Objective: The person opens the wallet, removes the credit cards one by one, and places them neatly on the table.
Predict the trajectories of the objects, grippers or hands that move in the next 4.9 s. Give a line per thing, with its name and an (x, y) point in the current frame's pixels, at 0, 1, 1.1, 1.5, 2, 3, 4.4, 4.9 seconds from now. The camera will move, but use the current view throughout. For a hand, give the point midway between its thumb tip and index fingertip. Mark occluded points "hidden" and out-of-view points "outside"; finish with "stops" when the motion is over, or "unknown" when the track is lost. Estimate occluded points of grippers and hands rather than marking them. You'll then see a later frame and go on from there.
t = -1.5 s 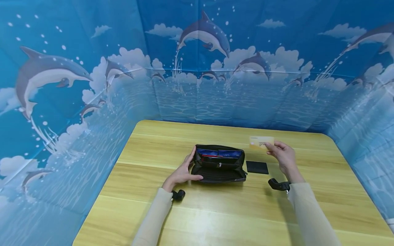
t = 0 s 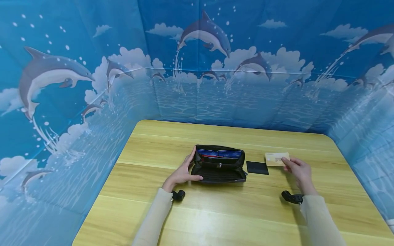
pale yellow card: (277, 159) (281, 167) stops
right hand: (290, 159) (292, 166) (292, 167) (292, 168) (293, 170) (292, 171) (292, 170) (270, 149)

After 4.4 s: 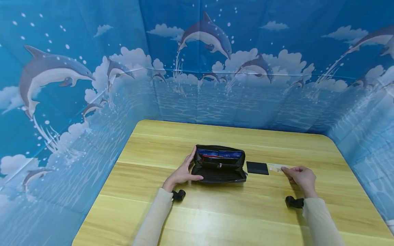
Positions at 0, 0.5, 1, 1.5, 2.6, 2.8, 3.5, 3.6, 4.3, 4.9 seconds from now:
right hand: (292, 171) (270, 149) (226, 150) (221, 153) (221, 152) (221, 151) (221, 150) (221, 150) (220, 152) (221, 153)

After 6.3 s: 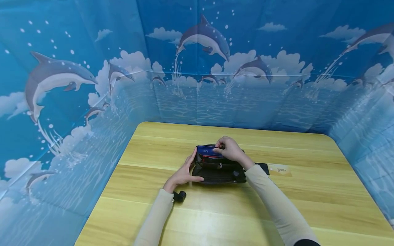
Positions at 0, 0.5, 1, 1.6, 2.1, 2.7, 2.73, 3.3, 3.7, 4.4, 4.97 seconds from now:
blue VIP card: (209, 151) (209, 151) (209, 151) (209, 150) (211, 146) (212, 142) (213, 141) (214, 142) (222, 137) (276, 143) (294, 155)
right hand: (221, 150) (221, 150) (221, 148) (220, 146) (221, 143) (224, 138) (224, 138) (225, 138) (234, 136) (289, 144) (307, 156)

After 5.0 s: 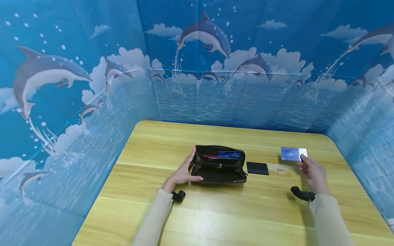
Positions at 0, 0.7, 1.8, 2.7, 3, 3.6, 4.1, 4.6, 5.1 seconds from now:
blue VIP card: (294, 154) (310, 167) (306, 173) stops
right hand: (307, 156) (322, 169) (320, 175) (319, 175) (319, 175) (320, 176) (320, 174) (315, 163) (272, 145)

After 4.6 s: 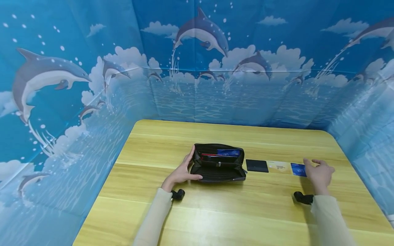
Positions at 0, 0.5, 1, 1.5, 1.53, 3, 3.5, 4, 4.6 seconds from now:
right hand: (315, 160) (271, 144) (245, 147) (238, 150) stops

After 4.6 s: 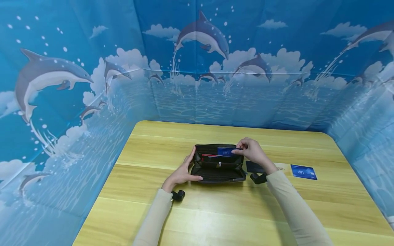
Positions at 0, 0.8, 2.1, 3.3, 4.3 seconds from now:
blue VIP card: (228, 152) (228, 150) (234, 144) (240, 147) (248, 146)
right hand: (241, 151) (241, 150) (246, 145) (252, 145) (259, 146)

